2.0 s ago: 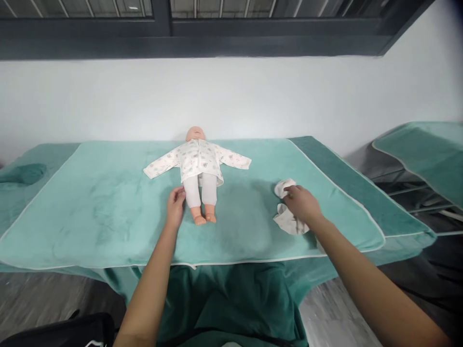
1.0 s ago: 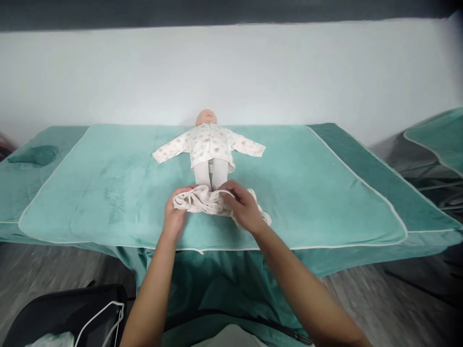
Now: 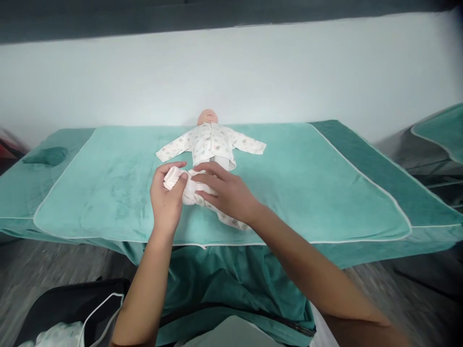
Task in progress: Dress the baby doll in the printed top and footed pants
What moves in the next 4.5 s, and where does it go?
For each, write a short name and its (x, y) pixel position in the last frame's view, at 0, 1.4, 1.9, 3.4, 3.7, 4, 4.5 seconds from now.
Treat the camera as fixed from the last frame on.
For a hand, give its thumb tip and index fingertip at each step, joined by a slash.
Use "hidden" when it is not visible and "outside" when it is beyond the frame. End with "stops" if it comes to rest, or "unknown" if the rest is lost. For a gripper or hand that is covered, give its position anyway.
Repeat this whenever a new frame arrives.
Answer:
white printed baby pants: (197, 191) (215, 199) (214, 189) (207, 190) (210, 185) (209, 187) (218, 206)
left hand: (185, 175)/(180, 167) (187, 170)/(192, 165) (206, 172)/(203, 169) (204, 167)/(204, 160) (217, 159)/(210, 146) (220, 156)/(216, 151) (218, 191)/(219, 191)
right hand: (200, 189)/(193, 182) (212, 180)/(217, 181) (204, 132)/(203, 150) (215, 190)/(206, 188) (232, 152)/(208, 155) (215, 170)/(210, 173) (230, 193)/(230, 194)

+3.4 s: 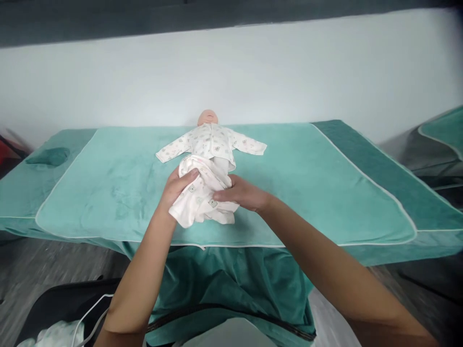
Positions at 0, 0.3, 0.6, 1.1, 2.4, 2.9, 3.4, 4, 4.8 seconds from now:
white printed baby pants: (203, 192) (206, 187) (205, 189) (217, 207) (219, 209) (222, 197) (216, 186) (211, 183) (212, 182)
left hand: (200, 169)/(202, 162) (212, 161)/(206, 148) (216, 158)/(213, 152) (217, 192)/(218, 192) (229, 194)/(227, 193) (228, 180)/(226, 174) (219, 169)/(216, 168) (210, 152)/(209, 156) (213, 154)/(212, 158)
right hand: (211, 192)/(204, 190) (227, 154)/(204, 157) (211, 172)/(206, 175) (228, 194)/(229, 195) (230, 195)/(228, 190) (236, 181)/(236, 180) (234, 173)/(234, 172) (206, 168)/(217, 168) (216, 173)/(209, 169)

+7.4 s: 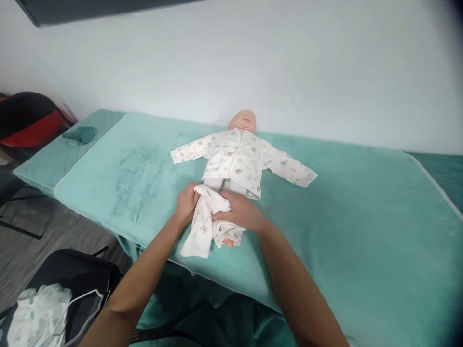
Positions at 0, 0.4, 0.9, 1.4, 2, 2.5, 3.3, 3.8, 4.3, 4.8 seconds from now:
white printed baby pants: (211, 220) (211, 223) (214, 227) (210, 224) (214, 210) (212, 209) (218, 210) (218, 210) (214, 214) (212, 217)
white printed long-sleeved baby top: (237, 159) (237, 159) (237, 159) (237, 159) (237, 159) (237, 159) (238, 154) (275, 161) stops
left hand: (202, 189)/(202, 189) (200, 205)/(201, 200) (202, 235)/(201, 201) (194, 201)/(193, 197) (201, 187)/(197, 183) (197, 196)/(196, 206) (223, 180)/(228, 168) (177, 162)/(174, 163) (197, 178)/(197, 190) (203, 194)/(202, 195)

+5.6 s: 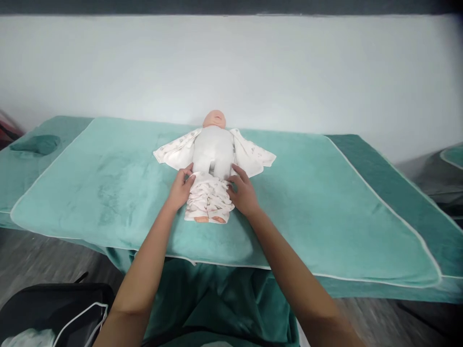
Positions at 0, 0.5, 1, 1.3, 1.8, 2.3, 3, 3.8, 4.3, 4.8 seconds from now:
white printed baby pants: (209, 197) (215, 183) (218, 181) (217, 178) (217, 176) (216, 177) (217, 172) (216, 177) (217, 180) (216, 173)
baby doll: (213, 154) (213, 154) (213, 154) (213, 154) (213, 154) (213, 154) (213, 154) (213, 154) (213, 154) (216, 132)
left hand: (195, 176)/(193, 178) (197, 154)/(195, 157) (198, 152)/(196, 154) (197, 145)/(195, 147) (203, 148)/(204, 151) (199, 146)/(199, 150) (203, 150)/(197, 150) (196, 167)/(198, 166) (199, 163)/(200, 159) (202, 156)/(205, 147)
right hand: (231, 187)/(227, 183) (234, 155)/(234, 154) (233, 158)/(228, 148) (234, 148)/(230, 147) (231, 152)/(229, 154) (232, 153)/(228, 148) (230, 142)/(233, 146) (232, 161)/(235, 159) (230, 162)/(231, 158) unknown

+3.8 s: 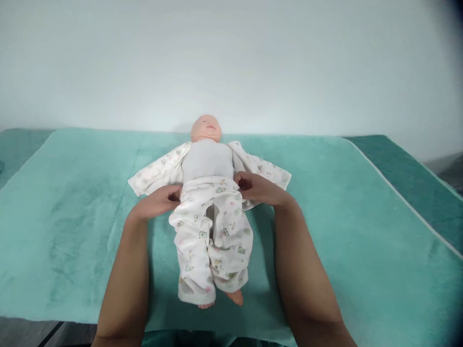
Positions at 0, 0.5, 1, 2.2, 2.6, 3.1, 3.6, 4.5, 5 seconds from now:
white printed baby pants: (212, 234) (213, 233) (212, 229) (213, 229) (216, 229) (214, 230) (208, 232) (211, 232) (212, 221)
left hand: (184, 206)/(186, 203) (188, 199)/(189, 190) (191, 189)/(195, 174) (190, 179)/(194, 170) (190, 179)/(193, 173) (194, 183)/(197, 176) unknown

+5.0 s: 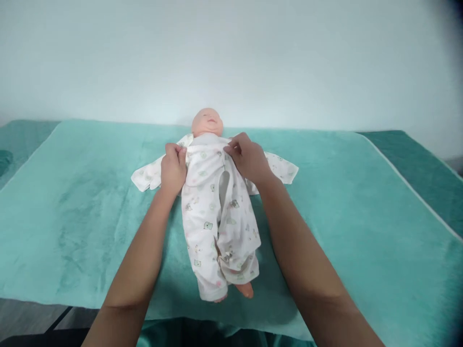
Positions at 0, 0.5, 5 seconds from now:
left hand: (184, 149)/(180, 152) (185, 157)/(188, 159) unknown
right hand: (226, 148)/(230, 148) (228, 147)/(235, 151) (229, 162)/(224, 161)

